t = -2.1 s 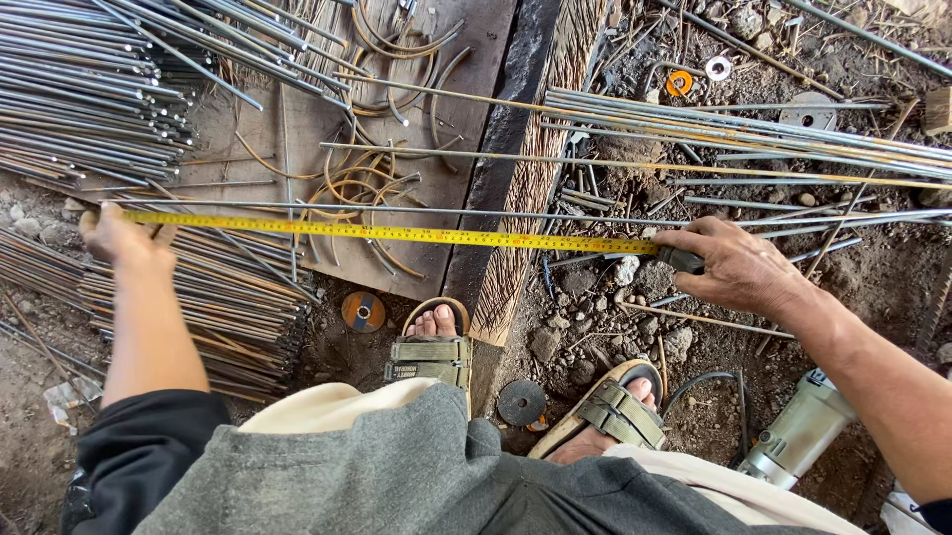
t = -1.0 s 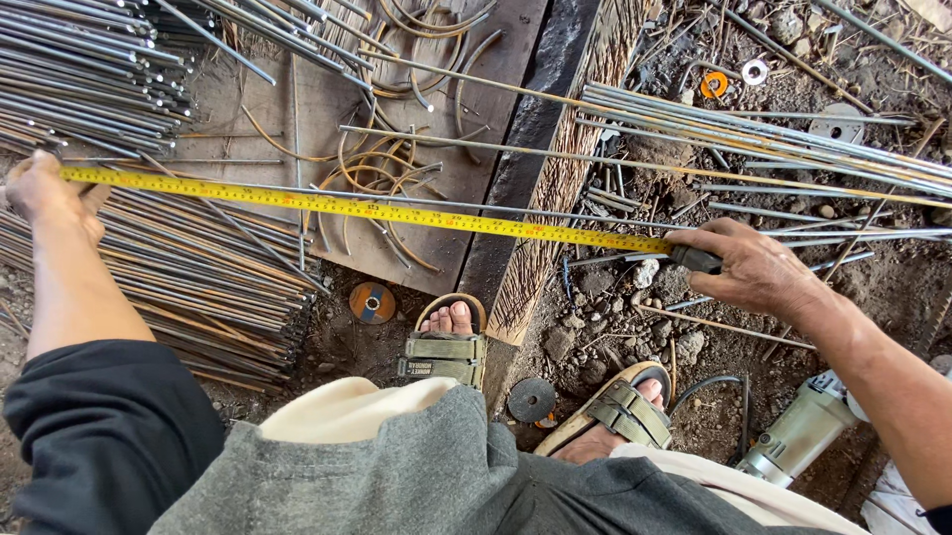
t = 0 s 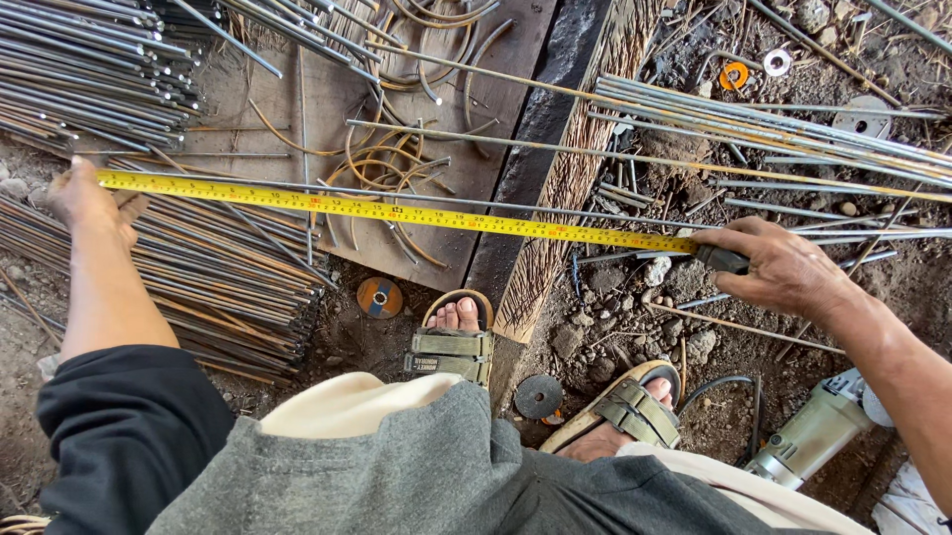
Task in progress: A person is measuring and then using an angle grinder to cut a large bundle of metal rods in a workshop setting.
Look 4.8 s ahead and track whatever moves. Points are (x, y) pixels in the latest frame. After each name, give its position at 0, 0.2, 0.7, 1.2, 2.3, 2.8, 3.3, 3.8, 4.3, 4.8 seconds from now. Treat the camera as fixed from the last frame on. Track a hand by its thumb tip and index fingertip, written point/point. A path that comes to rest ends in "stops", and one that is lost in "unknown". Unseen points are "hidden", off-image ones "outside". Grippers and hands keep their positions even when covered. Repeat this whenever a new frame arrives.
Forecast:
yellow tape measure: (439, 217) (448, 209) (454, 209) (455, 207) (494, 207) stops
thin steel rod: (424, 198) (441, 199) (447, 198) (455, 198) (498, 200) stops
left hand: (73, 162)/(84, 174) (91, 155)/(100, 166) (103, 152)/(107, 157) (121, 141)/(86, 149) (485, 214)/(470, 207) (485, 210)/(466, 213) stops
right hand: (716, 284)/(687, 242) (732, 282)/(705, 238) (727, 283)/(699, 240) (730, 280)/(704, 236) stops

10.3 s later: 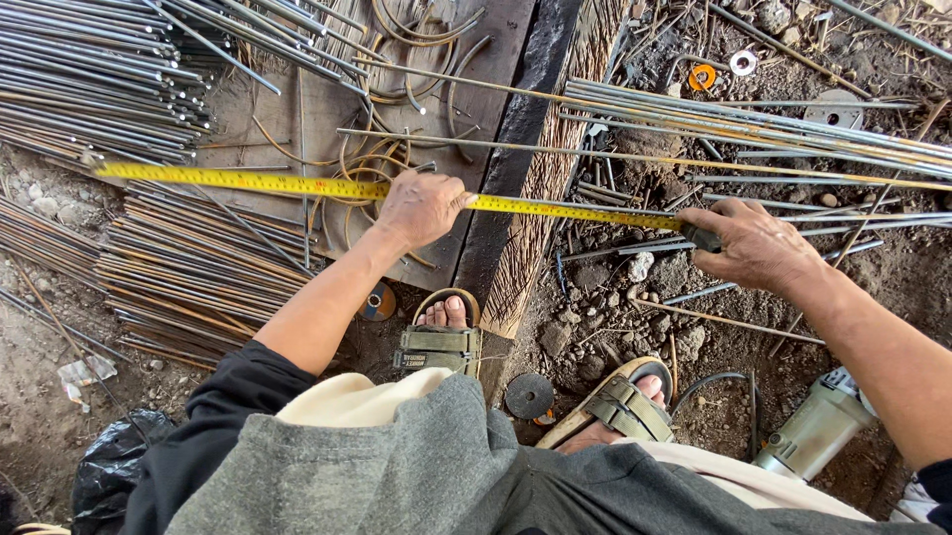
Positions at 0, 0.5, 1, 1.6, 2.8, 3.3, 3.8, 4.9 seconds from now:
yellow tape measure: (483, 202) (485, 179) (486, 180) (486, 181) (453, 178) (446, 179) (486, 185) (497, 185)
thin steel rod: (488, 196) (488, 173) (489, 174) (489, 174) (461, 172) (454, 171) (493, 178) (497, 176)
left hand: (471, 199)/(451, 210) (473, 178)/(453, 187) (474, 179)/(455, 186) (474, 180)/(455, 188) (235, 524)/outside (180, 509)/(136, 529) (486, 136)/(488, 116) (486, 191)/(476, 184)
right hand: (694, 265)/(676, 220) (693, 246)/(676, 198) stops

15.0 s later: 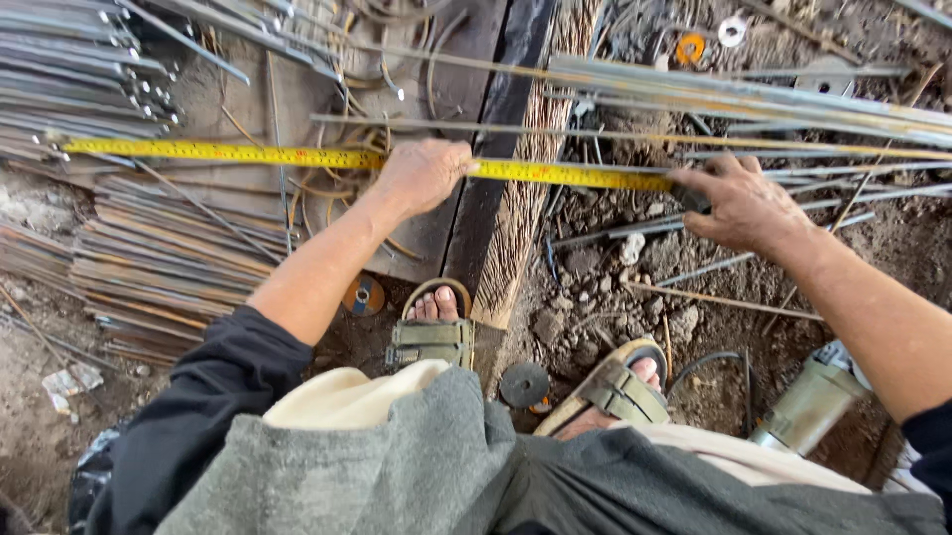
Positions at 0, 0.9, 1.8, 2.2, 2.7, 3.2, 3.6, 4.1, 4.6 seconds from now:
right hand: (686, 222)/(668, 174) (687, 220)/(669, 174) (693, 219)/(675, 183) (721, 221)/(694, 181) (725, 237)/(708, 186) (688, 232)/(666, 180) stops

